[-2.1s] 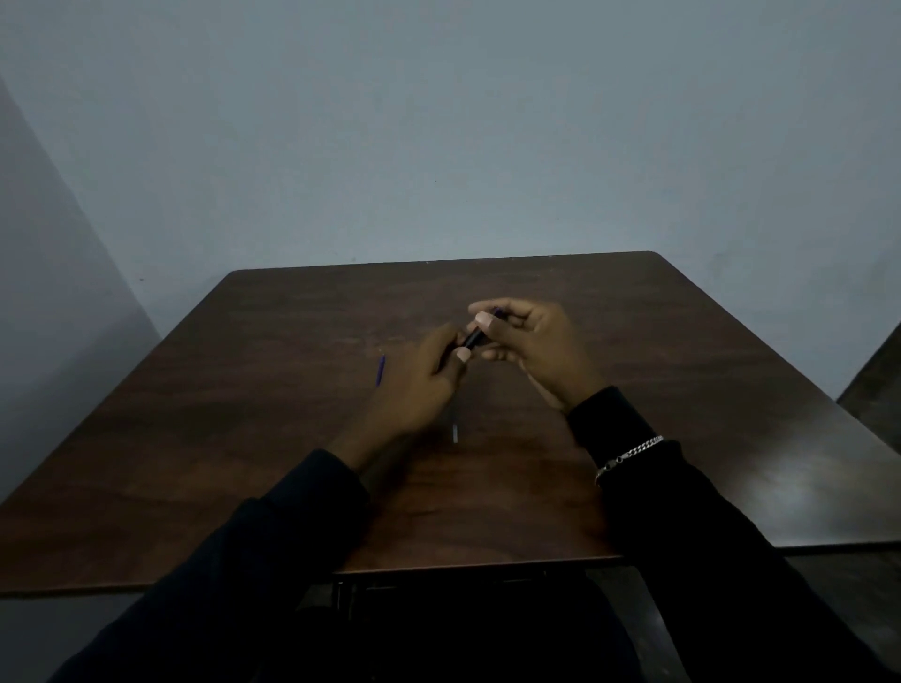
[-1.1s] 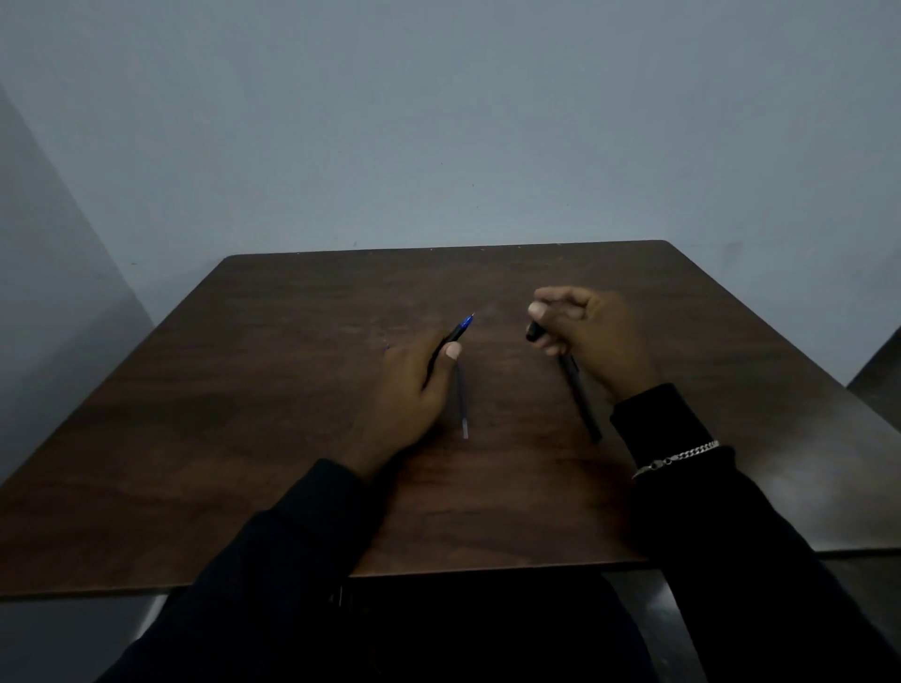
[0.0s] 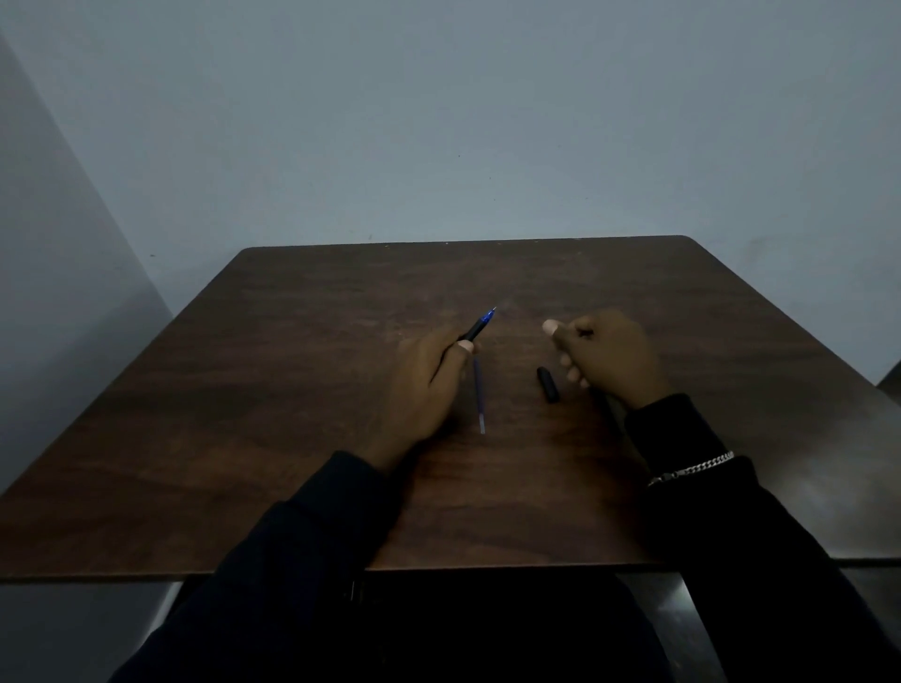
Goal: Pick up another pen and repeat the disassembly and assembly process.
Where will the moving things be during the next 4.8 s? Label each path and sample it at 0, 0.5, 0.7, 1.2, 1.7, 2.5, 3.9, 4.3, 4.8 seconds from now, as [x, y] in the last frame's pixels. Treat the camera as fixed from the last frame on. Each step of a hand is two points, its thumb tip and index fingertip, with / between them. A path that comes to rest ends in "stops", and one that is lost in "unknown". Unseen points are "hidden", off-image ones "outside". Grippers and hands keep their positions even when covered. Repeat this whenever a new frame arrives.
black pen barrel: [456, 349] [461, 365] [467, 367] [464, 365] [465, 363] [465, 363] [466, 362] [463, 361] [456, 354]
black and blue pen tip section: [481, 323] [492, 342] [498, 345] [506, 337] [511, 336] [507, 337] [511, 330] [517, 320] [568, 286]
left hand: [463, 340]/[476, 366] [478, 349]/[490, 340] [483, 353]/[502, 332] [484, 352]/[491, 356] [483, 351]/[497, 349] [484, 350]/[489, 355] [484, 350]/[489, 358] [483, 343]/[489, 355] [469, 337]/[474, 358]
right hand: [546, 318]/[560, 358] [490, 320]/[507, 351] [489, 321]/[518, 358] [502, 336]/[500, 342] [499, 336]/[497, 339] [501, 337]/[491, 323] [502, 341]/[497, 329] [506, 322]/[504, 324] [561, 286]/[558, 279]

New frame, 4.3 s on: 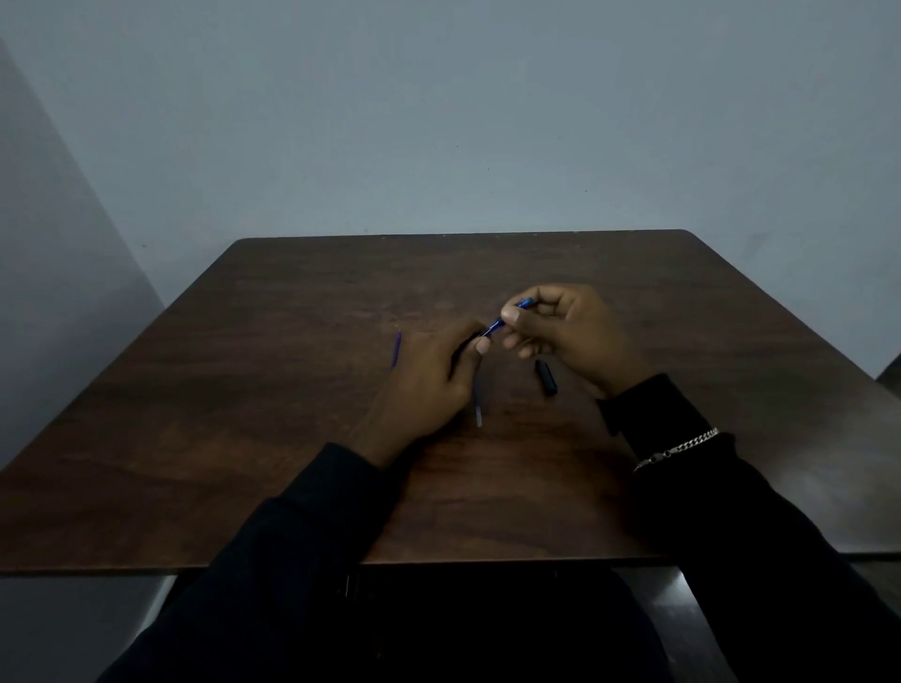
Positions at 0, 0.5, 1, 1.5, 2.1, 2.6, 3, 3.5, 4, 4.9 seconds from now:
black pen barrel: [460, 352] [453, 345] [455, 345] [454, 342] [452, 342] [454, 342] [461, 349] [377, 317] [336, 319] [339, 316]
black and blue pen tip section: [515, 310] [567, 275] [571, 333] [559, 364] [558, 375] stops
blue ink refill: hidden [495, 313] [495, 315] [495, 311] [491, 309] [489, 307] [498, 318] [476, 288] [410, 373] [398, 370]
left hand: [480, 334]/[486, 346] [466, 328]/[471, 349] [469, 328]/[470, 350] [467, 325]/[472, 344] [465, 324]/[468, 344] [465, 324]/[468, 345] [478, 330]/[485, 349] [390, 296]/[393, 328] [344, 301]/[357, 326] [347, 301]/[356, 326]
right hand: [504, 313]/[501, 314] [560, 276]/[557, 270] [561, 346]/[566, 336] [553, 366]/[566, 365] [570, 351]/[572, 368] [533, 298]/[529, 304] [497, 318]/[495, 319] [492, 257]/[491, 264] [417, 345]/[422, 340] [412, 333]/[415, 332]

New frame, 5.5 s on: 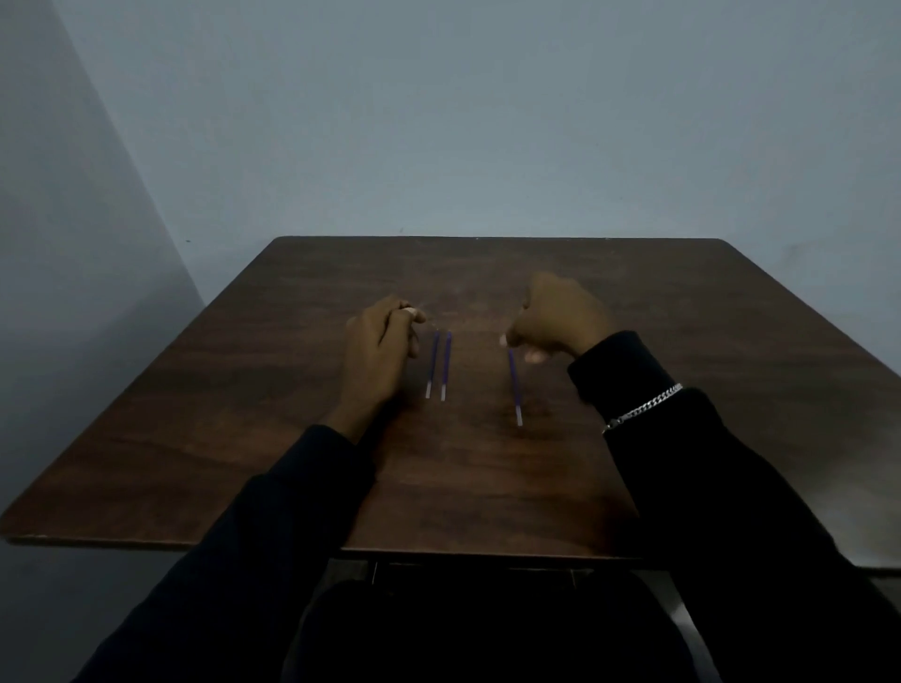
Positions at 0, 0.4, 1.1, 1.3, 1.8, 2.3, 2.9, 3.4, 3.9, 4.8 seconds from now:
black pen barrel: hidden hidden [470, 335] [500, 336] [502, 348] [505, 352] [501, 350] stops
blue ink refill: [515, 386] [513, 397] [542, 309] [598, 266] [585, 280] [580, 286] [546, 317] [541, 311] stops
left hand: [401, 307]/[424, 329] [401, 311]/[423, 330] [480, 328]/[498, 343] [513, 325]/[520, 343] [525, 331]/[535, 348] [532, 338]/[528, 360] [529, 338]/[534, 352] [522, 330]/[542, 338] [519, 332]/[533, 345] [517, 333]/[533, 344]
right hand: [504, 335]/[521, 327] [505, 360]/[501, 359] [541, 293]/[538, 318] [594, 256]/[585, 265] [578, 267]/[571, 276] [571, 279]/[562, 281] [548, 299]/[536, 286] [541, 314]/[536, 321] [603, 351]/[607, 358] [593, 362]/[611, 351]

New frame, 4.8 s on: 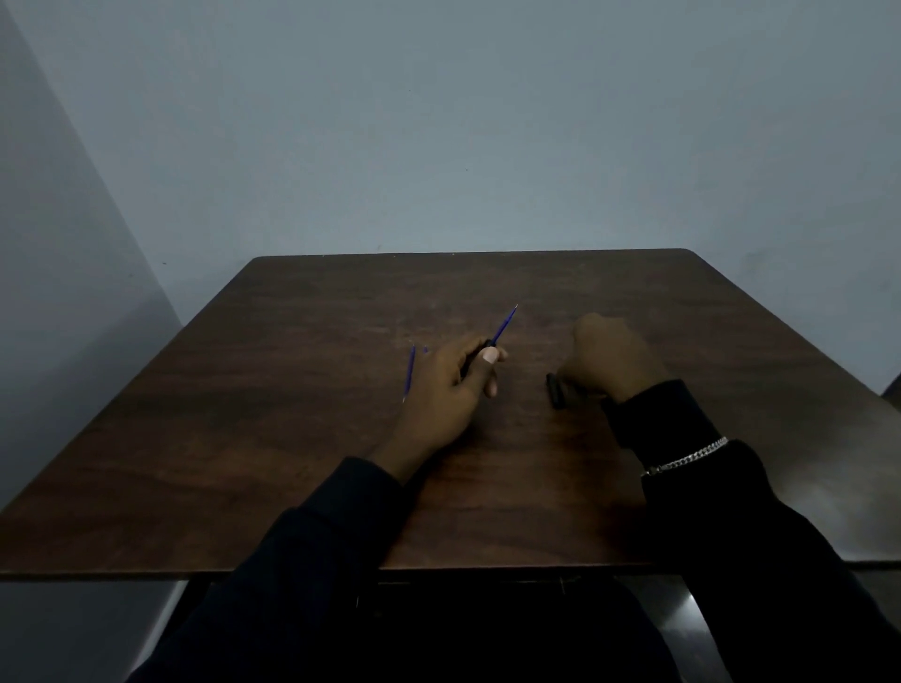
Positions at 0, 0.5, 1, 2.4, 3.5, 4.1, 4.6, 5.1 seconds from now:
black and blue pen tip section: [570, 390] [544, 287] [534, 289] [531, 295] [510, 327] [510, 341] stops
right hand: [565, 372]/[581, 361] [552, 279]/[543, 283] [541, 284]/[534, 281] [537, 289]/[529, 288] [512, 322]/[508, 320] [504, 314]/[536, 356] [500, 329]/[514, 351] [502, 328]/[516, 355]

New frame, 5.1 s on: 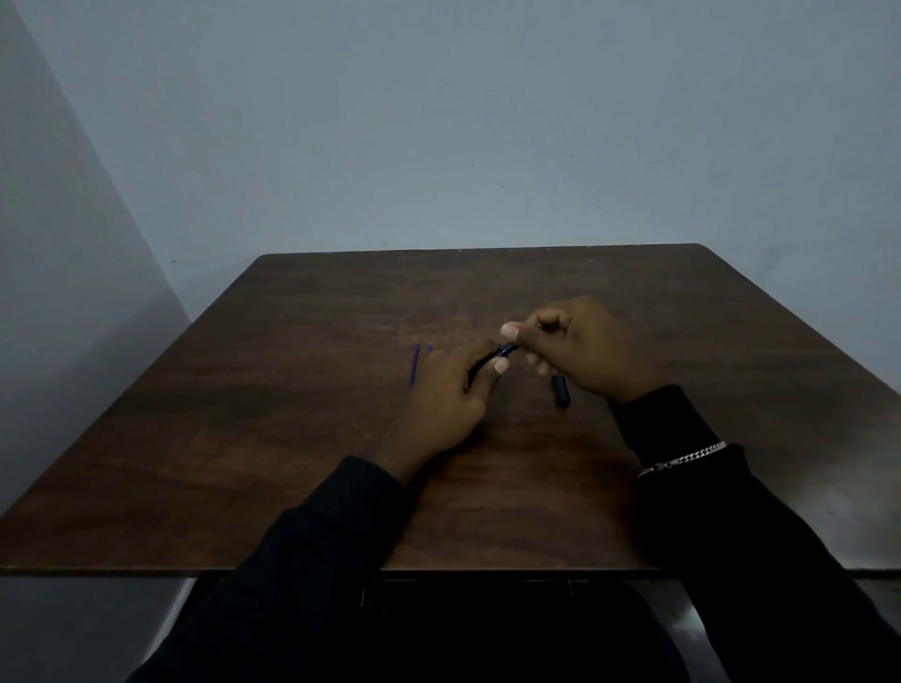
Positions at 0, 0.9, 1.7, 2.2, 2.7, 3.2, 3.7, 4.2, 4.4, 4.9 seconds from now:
black pen barrel: [479, 366] [478, 366] [479, 373] [466, 357] [467, 357] [471, 361] [470, 363] [475, 363] [489, 363] [565, 413]
black pen cap: [560, 390] [560, 390] [560, 390] [560, 390] [560, 392] [553, 286] [508, 325] [510, 324] [516, 323] [563, 353]
black and blue pen tip section: [514, 344] [520, 336] [514, 352] [499, 323] [501, 322] [509, 326] hidden hidden hidden hidden
left hand: [502, 353]/[515, 354] [500, 354]/[502, 369] [501, 361]/[515, 339] [482, 342]/[476, 370] [485, 341]/[480, 369] [492, 345]/[492, 370] [490, 349]/[489, 371] [494, 350]/[495, 374] [497, 352]/[514, 360] [566, 382]/[559, 398]
right hand: [505, 325]/[520, 352] [509, 335]/[508, 335] [506, 331]/[538, 363] [544, 318]/[566, 347] [545, 381]/[548, 372] [557, 282]/[561, 267] [524, 317]/[521, 311] [528, 315]/[523, 306] [531, 308]/[525, 299] [561, 351]/[558, 336]

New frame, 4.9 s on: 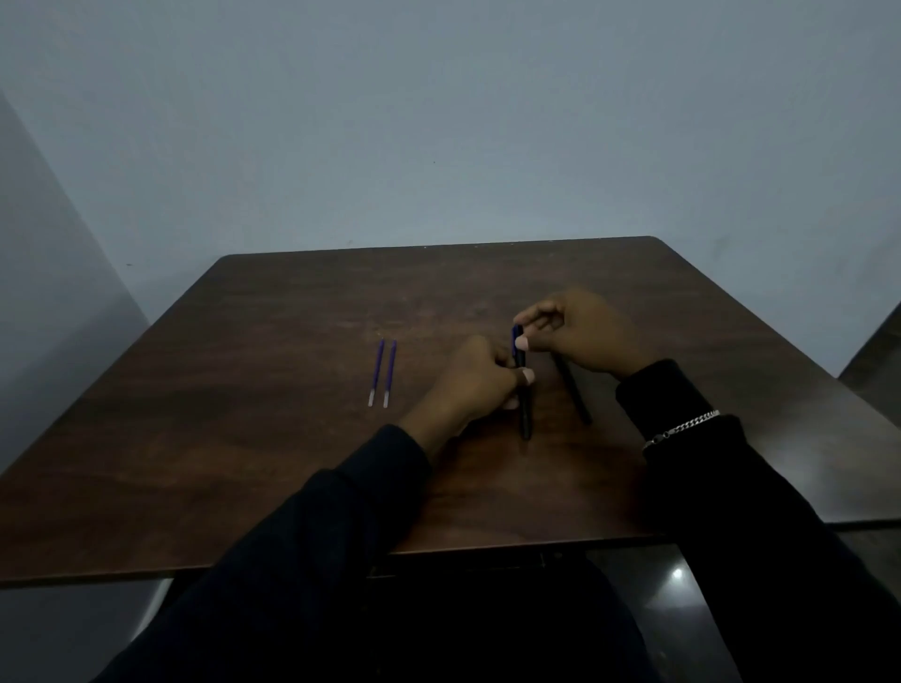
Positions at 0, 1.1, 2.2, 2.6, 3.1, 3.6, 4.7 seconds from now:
black pen barrel: [524, 400] [541, 400] [541, 398] [542, 398] [540, 392] [538, 387] hidden
black pen cap: [518, 342] [533, 354] [529, 353] [529, 355] [524, 350] [524, 350] hidden
blue ink refill: [390, 373] [390, 373] [390, 373] [390, 373] [390, 373] [377, 379] [491, 392]
blue ink refill: [376, 372] [376, 372] [376, 372] [376, 372] [376, 372] [362, 382] [473, 395]
left hand: [524, 370]/[518, 386] [536, 373]/[528, 371] [534, 369]/[527, 369] [534, 366]/[526, 374] [376, 343]/[370, 351] [374, 348]/[363, 356] [466, 376]/[466, 384]
right hand: [518, 341]/[516, 327] [546, 364]/[537, 343] [548, 351]/[550, 339] [546, 338]/[553, 332] [408, 347]/[421, 356] [389, 348]/[397, 360] [486, 356]/[508, 370]

